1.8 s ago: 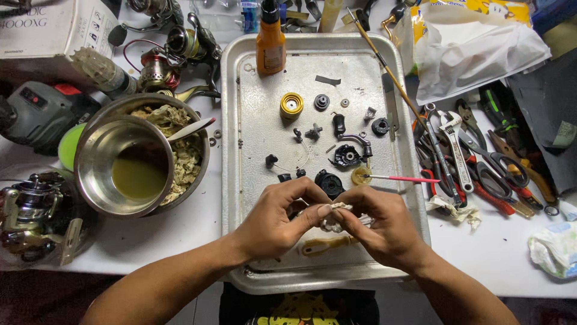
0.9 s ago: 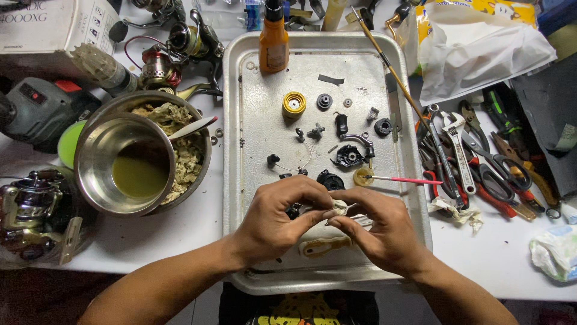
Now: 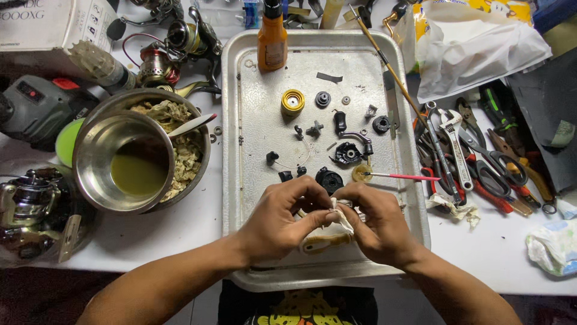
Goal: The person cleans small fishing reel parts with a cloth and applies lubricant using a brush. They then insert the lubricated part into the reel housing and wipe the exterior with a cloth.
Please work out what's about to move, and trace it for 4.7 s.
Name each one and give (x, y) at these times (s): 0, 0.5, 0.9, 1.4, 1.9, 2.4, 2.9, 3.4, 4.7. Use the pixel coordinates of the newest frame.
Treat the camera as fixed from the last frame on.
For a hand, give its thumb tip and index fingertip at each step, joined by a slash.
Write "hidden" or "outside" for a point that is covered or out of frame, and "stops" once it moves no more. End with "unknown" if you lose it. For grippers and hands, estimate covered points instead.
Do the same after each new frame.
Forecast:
crumpled white cloth: (342, 218) (334, 207) (331, 208) (340, 215) (335, 220) (332, 215) (336, 217) (337, 219) (354, 216)
left hand: (336, 212)/(333, 205) (335, 213)/(324, 196) (318, 209)/(325, 199) (324, 205)/(321, 195) (331, 211)/(324, 196) (320, 214)/(321, 202) (327, 214)/(325, 206) (330, 213)/(330, 206) (331, 211)/(330, 202)
right hand: (339, 203)/(332, 199) (341, 207)/(333, 202) (346, 212)/(343, 195) (344, 204)/(326, 189) (341, 212)/(329, 196) (347, 212)/(337, 195) (345, 219)/(339, 202) (344, 217)/(347, 204) (353, 208)/(347, 203)

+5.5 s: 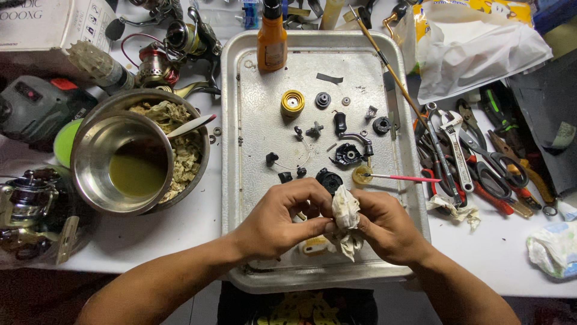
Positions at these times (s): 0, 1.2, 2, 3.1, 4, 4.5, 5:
crumpled white cloth: (345, 219) (342, 226) (356, 227) (359, 231) (352, 233) (356, 236) (360, 192)
left hand: (336, 224)/(335, 214) (331, 219)/(334, 214) (331, 218)/(333, 212) (328, 222)/(324, 220) (327, 225)/(327, 226) (333, 227)/(330, 226) (332, 212)/(330, 206)
right hand: (350, 214)/(345, 223) (341, 212)/(342, 207) (353, 210)/(357, 204) (354, 212)/(355, 216) (333, 222)/(351, 224) (332, 229)/(350, 222) (352, 193)/(359, 195)

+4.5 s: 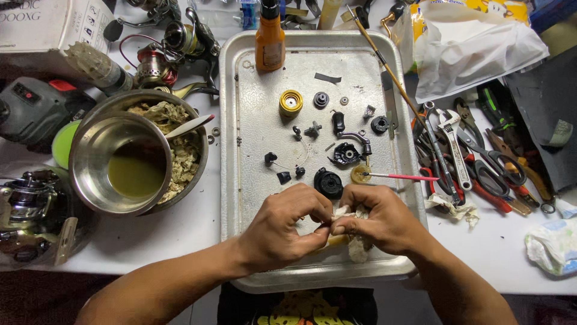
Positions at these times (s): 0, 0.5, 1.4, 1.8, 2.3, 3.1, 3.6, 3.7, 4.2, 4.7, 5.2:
crumpled white cloth: (354, 235) (358, 191) (377, 251) (372, 262) (372, 262) (391, 256) hidden hidden hidden (381, 257) (381, 257)
small metal bearing: hidden (330, 205) (330, 207) (331, 201) (341, 196) (358, 209) (351, 215) (350, 214) (349, 213) (353, 185) (367, 178)
left hand: (331, 225)/(328, 224) (330, 211)/(328, 205) (326, 212)/(323, 201) (329, 208)/(322, 179) (314, 182)/(312, 186) (372, 249)/(384, 243) (397, 260)/(390, 245) (388, 264)/(379, 266) (380, 266)/(375, 270) (370, 281)/(387, 261) (282, 218)/(293, 206)
right hand: (331, 227)/(349, 221) (350, 192)/(357, 194) (365, 260)/(365, 250) (352, 223)/(351, 195) (339, 200)/(334, 189) (351, 218)/(360, 203) (344, 222)/(353, 208) (343, 222)/(352, 208) (341, 219)/(350, 207) (356, 191)/(352, 182) (363, 183)/(361, 173)

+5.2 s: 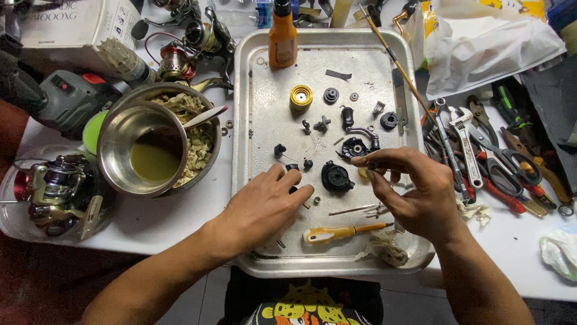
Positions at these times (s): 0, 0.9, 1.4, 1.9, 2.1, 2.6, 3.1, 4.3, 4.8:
small metal bearing: (371, 166) (371, 183) (354, 181) (341, 186) (338, 188) (326, 172) (326, 169) (330, 176) (333, 178)
black reel housing: (290, 192) (351, 172) (320, 167) (302, 166) (303, 168) (291, 160) (289, 157) (298, 159) (301, 161)
pink-handled brush: (432, 172) (432, 172) (432, 172) (432, 172) (432, 172) (406, 170) (412, 175) (393, 155) (425, 179)
left hand: (289, 206)/(300, 195) (352, 198)/(353, 162) (329, 189)/(328, 165) (333, 188)/(331, 158) (335, 190)/(330, 158) (323, 177)/(316, 144) (321, 175)/(315, 140) (327, 180)/(322, 140) (328, 182)/(326, 145)
right hand: (367, 171)/(365, 160) (365, 191)/(373, 174) (352, 190)/(354, 172) (343, 192)/(338, 177) (342, 194)/(337, 180) (401, 182)/(407, 165) (415, 177)/(399, 173) (379, 155)/(373, 157) (417, 183)/(401, 176)

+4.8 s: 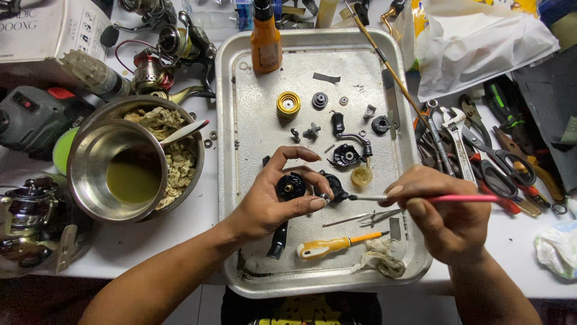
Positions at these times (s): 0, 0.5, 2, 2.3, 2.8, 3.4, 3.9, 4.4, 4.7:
small metal bearing: (325, 198) (327, 200) (328, 211) (325, 205) (332, 209) (327, 204) stops
black reel housing: (289, 189) (291, 191) (293, 198) (288, 189) (294, 195) (290, 195) (293, 206) (296, 211) (296, 210)
pink-handled brush: (422, 198) (403, 220) (394, 213) (432, 188) (401, 217) (409, 179) (388, 212) (387, 216) (395, 212)
left hand: (320, 202)/(316, 162) (322, 207)/(318, 164) (326, 214)/(325, 170) (317, 207)/(319, 163) (326, 213)/(325, 167) (326, 212)/(321, 165) (325, 213)/(318, 168) (327, 215)/(323, 174) (326, 213)/(323, 172)
right hand: (414, 203)/(396, 195) (385, 219)/(375, 209) (380, 220)/(366, 215) (428, 192)/(416, 185) (385, 221)/(368, 218) (442, 208)/(402, 175) (391, 220)/(366, 205) (387, 221)/(365, 215) (404, 214)/(377, 207)

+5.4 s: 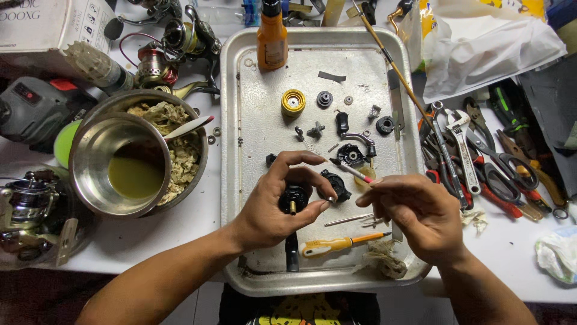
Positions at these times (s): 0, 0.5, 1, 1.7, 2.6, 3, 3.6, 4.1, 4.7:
pink-handled brush: (370, 181) (389, 207) (389, 205) (357, 199) (368, 198) (376, 205) stops
left hand: (327, 206)/(323, 162) (323, 200)/(311, 155) (323, 198)/(314, 153) (326, 205)/(316, 157) (320, 202)/(310, 153) (321, 203)/(310, 156) (322, 205)/(312, 157) stops
right hand: (391, 205)/(376, 186) (385, 212)/(369, 202) (390, 212)/(374, 200) (377, 218)/(379, 182) (378, 206)/(374, 184) (393, 208)/(369, 199) (398, 210)/(373, 205) stops

